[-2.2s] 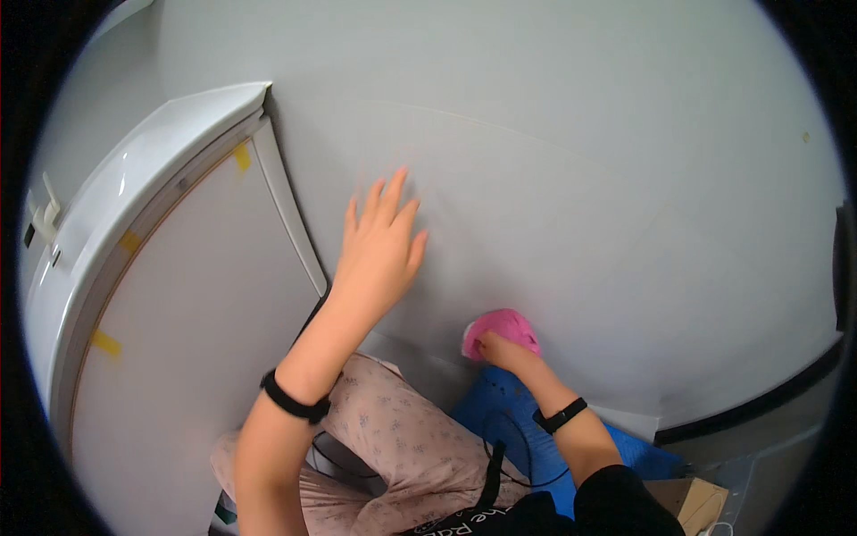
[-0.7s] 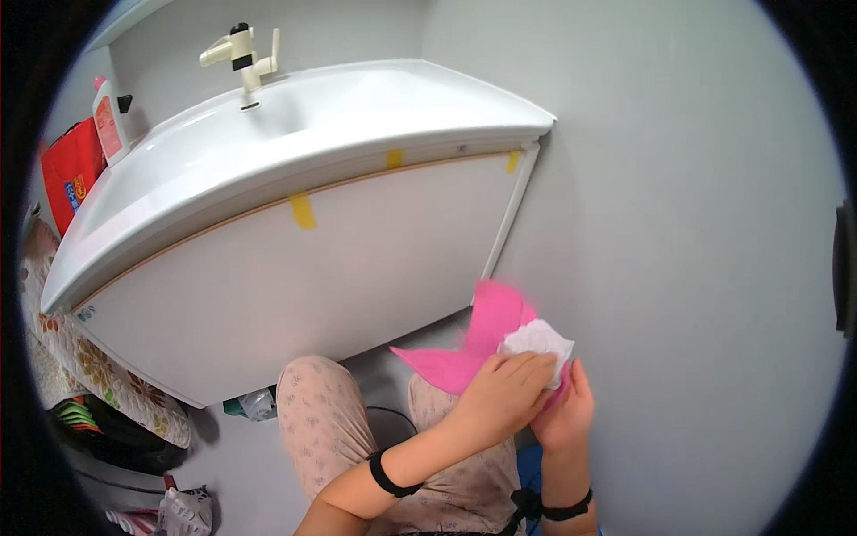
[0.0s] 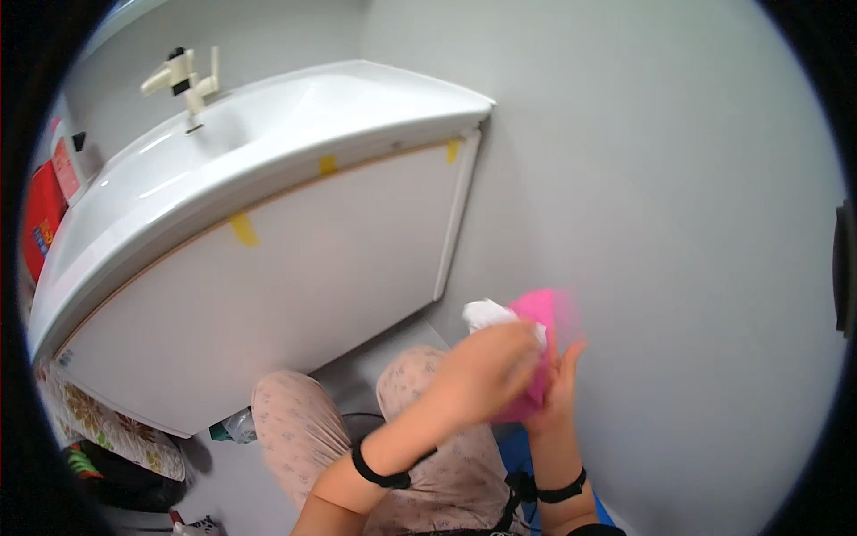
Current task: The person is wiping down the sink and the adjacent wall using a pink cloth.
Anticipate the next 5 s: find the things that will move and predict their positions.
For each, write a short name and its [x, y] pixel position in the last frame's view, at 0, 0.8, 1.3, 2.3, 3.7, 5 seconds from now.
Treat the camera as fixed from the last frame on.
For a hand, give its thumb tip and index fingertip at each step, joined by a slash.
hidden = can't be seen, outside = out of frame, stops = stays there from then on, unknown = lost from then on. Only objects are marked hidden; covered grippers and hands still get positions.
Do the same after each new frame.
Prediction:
pink cloth with white wipe: [529, 335] [173, 217] [500, 108] [590, 158] [574, 220] [673, 110]
left hand: [523, 352]/[521, 330] [318, 431]/[318, 430] [335, 330]/[349, 322] [421, 108]/[382, 131] [398, 107]/[360, 132] [416, 114]/[377, 132]
right hand: [568, 333]/[539, 306] [119, 272]/[116, 245] [446, 86]/[442, 87] [552, 149]/[551, 124] [527, 239]/[523, 218] [612, 80]/[623, 54]

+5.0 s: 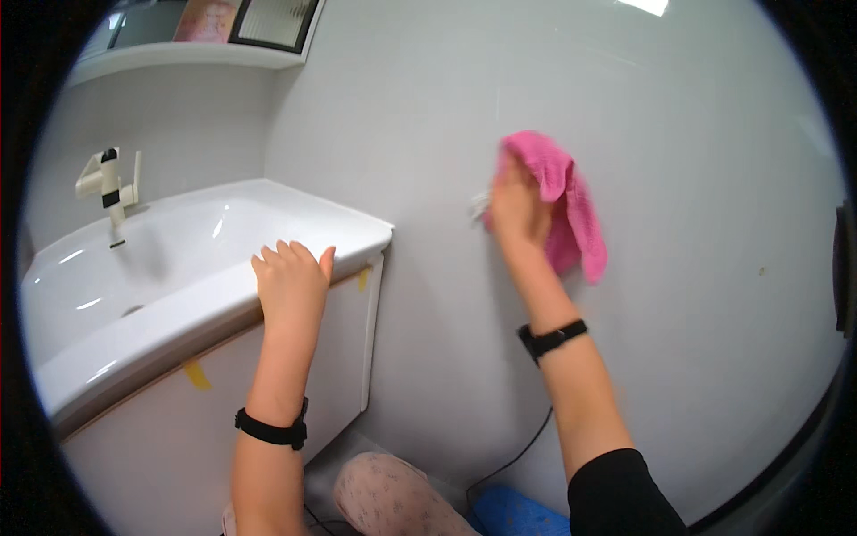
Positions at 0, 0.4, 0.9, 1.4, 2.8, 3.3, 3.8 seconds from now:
pink cloth with white wipe: [552, 198] [553, 115] [512, 99] [601, 35] [469, 175] [535, 94] [617, 138]
left hand: [328, 245]/[295, 265] [333, 250]/[300, 263] [338, 271]/[298, 258] [345, 274]/[299, 252] [340, 272]/[296, 252] [335, 270]/[297, 257] [332, 271]/[292, 256]
right hand: [496, 186]/[505, 159] [522, 114]/[522, 105] [459, 125]/[455, 100] [544, 31]/[556, 6] [450, 187]/[442, 176] [471, 106]/[471, 78] [584, 132]/[585, 116]

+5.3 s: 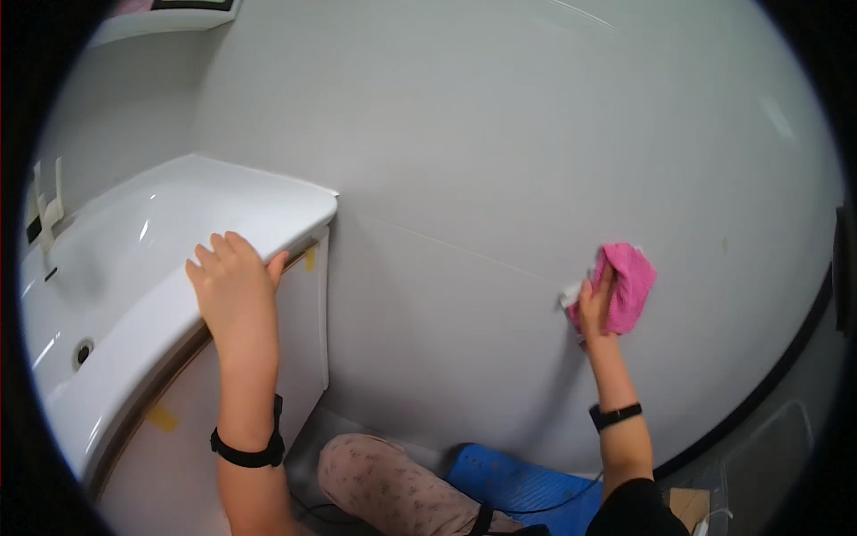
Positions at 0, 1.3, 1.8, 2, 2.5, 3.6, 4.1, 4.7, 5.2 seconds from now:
pink cloth with white wipe: [617, 287] [406, 198] [410, 15] [287, 136] outside [364, 66] [660, 22] [311, 148] [333, 139]
right hand: [574, 277]/[598, 248] [387, 215]/[377, 204] [353, 28]/[360, 3] [296, 139]/[288, 132] outside [329, 97]/[320, 71] outside [303, 166]/[291, 146] [311, 157]/[307, 147]

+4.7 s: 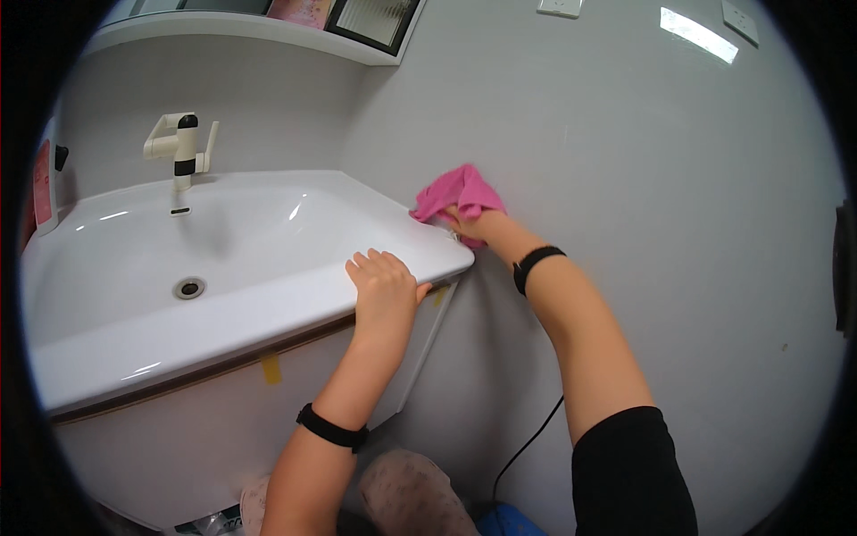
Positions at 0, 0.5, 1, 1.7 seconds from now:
pink cloth with white wipe: [458, 198] [479, 196] [450, 232] [422, 253]
right hand: [448, 212]/[440, 192] [458, 207]/[454, 196] [430, 239]/[431, 237] [408, 245]/[399, 239]

